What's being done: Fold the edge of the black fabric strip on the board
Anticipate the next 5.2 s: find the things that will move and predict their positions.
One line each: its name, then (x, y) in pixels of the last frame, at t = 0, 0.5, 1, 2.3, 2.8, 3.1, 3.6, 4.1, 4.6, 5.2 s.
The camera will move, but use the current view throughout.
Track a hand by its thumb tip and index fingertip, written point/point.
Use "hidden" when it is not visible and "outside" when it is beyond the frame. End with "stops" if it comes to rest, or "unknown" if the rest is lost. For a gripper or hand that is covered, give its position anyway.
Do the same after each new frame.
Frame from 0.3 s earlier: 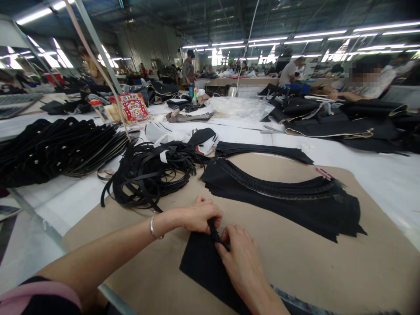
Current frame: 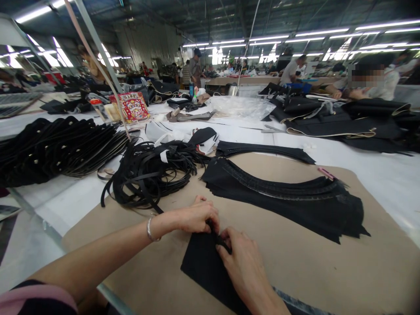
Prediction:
curved black fabric strip: (224, 287) (221, 283) (220, 281) (214, 277) (213, 277) (210, 276) (207, 276) (215, 281) (237, 300) (243, 308)
left hand: (209, 230)/(215, 236) (211, 225)/(218, 234) (209, 222)/(217, 233) (198, 227)/(212, 232) (197, 227)/(211, 231) (195, 226)/(209, 231) (192, 228)/(207, 231) (198, 230)/(210, 236) (213, 241)/(229, 248) (218, 246)/(234, 257)
right hand: (224, 246)/(220, 241) (224, 244)/(218, 242) (226, 245)/(215, 238) (229, 254)/(213, 232) (229, 254)/(213, 230) (224, 251)/(210, 226) (218, 246)/(208, 220) (222, 251)/(219, 220) (234, 260)/(230, 254) (241, 265)/(234, 261)

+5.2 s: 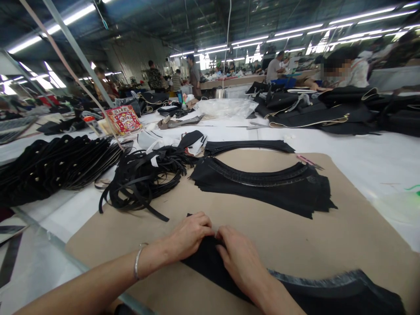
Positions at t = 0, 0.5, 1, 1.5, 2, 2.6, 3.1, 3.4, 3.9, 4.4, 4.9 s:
curved black fabric strip: (224, 280) (229, 284) (234, 285) (237, 288) (243, 291) (254, 296) (259, 300) (263, 303) (265, 306) (260, 299) (254, 304)
left hand: (204, 232)/(218, 240) (203, 239)/(220, 242) (211, 241)/(224, 242) (212, 243)/(226, 252) (212, 251)/(233, 252) (215, 258)/(233, 255) (219, 266)/(243, 263) (222, 267)/(243, 264) (236, 286)/(255, 271) (204, 254)/(222, 245) (199, 247)/(219, 246)
right hand: (223, 246)/(217, 244) (229, 252)/(221, 253) (232, 253)/(222, 252) (234, 256)/(228, 257) (240, 263)/(234, 266) (252, 270)/(243, 276) (256, 274)/(249, 281) (260, 276)/(253, 283) (262, 279)/(252, 283) (261, 279)/(254, 287) (252, 278)/(247, 281)

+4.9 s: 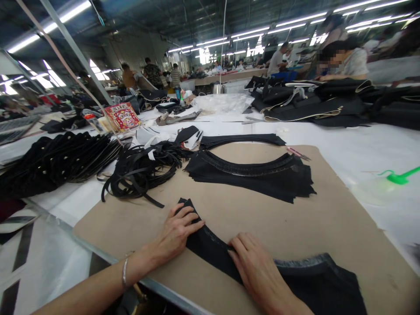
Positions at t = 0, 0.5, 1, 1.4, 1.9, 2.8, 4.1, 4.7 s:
curved black fabric strip: (234, 270) (246, 276) (250, 278) (255, 278) (260, 280) (246, 285) (266, 296) (235, 263)
left hand: (190, 227)/(207, 226) (222, 246)/(235, 249) (228, 247)/(241, 255) (231, 261)/(248, 253) (227, 265)/(249, 257) (234, 269)/(252, 267) (249, 273)/(266, 278) (261, 294)/(281, 283)
right hand: (234, 250)/(229, 253) (247, 256)/(239, 254) (250, 259)/(245, 259) (260, 264)/(260, 273) (273, 267)/(271, 276) (263, 276)/(262, 280) (286, 286)/(273, 277) (299, 291)/(297, 300)

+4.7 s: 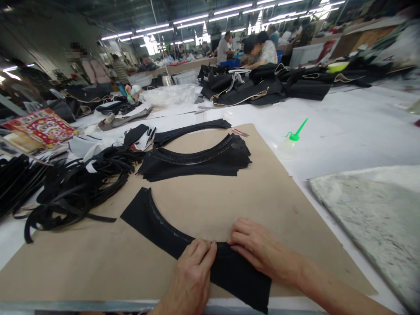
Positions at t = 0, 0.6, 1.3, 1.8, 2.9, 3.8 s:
curved black fabric strip: (184, 245) (186, 245) (186, 247) (188, 250) (193, 254) (194, 253)
left hand: (207, 260)/(222, 244) (206, 262)/(222, 244) (218, 255)/(233, 246) (222, 252)/(238, 245) (233, 257)/(249, 242) (236, 256)/(254, 239)
right hand: (234, 244)/(233, 252) (243, 249)/(238, 252) (245, 244)/(243, 244) (252, 243)/(244, 242) (260, 248)/(251, 248) (272, 246)/(257, 242)

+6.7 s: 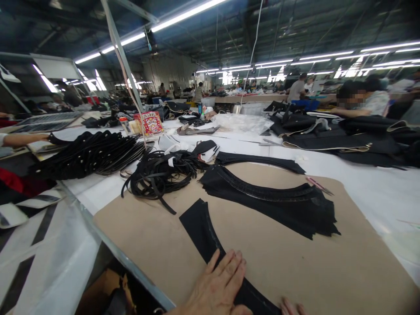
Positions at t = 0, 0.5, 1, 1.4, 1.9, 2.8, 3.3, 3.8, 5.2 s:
curved black fabric strip: (248, 296) (253, 306) (255, 311) (239, 293) (239, 295) (239, 292) (240, 292) (242, 294) outside
left hand: (247, 310)/(243, 263) (221, 264)/(226, 240) (218, 263)/(227, 242) (224, 281)/(238, 261) (225, 284)/(241, 270) (228, 255)/(232, 260) (221, 246)/(231, 249) (221, 263)/(223, 263) (198, 282)/(209, 282)

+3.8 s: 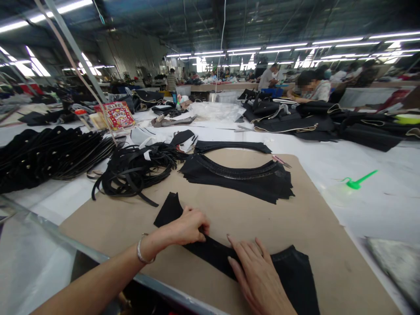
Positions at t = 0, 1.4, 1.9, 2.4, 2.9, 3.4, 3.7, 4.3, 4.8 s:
curved black fabric strip: (222, 258) (248, 271) (241, 268) (242, 266) (245, 268) (245, 269) (245, 268) (247, 269) (249, 267)
left hand: (204, 239)/(205, 238) (183, 259)/(194, 256) (213, 283)/(219, 264) (203, 259)/(205, 258) (199, 257)/(205, 253) (195, 258)/(209, 250) (196, 262)/(212, 248) (206, 261)/(214, 249) (218, 282)/(234, 270)

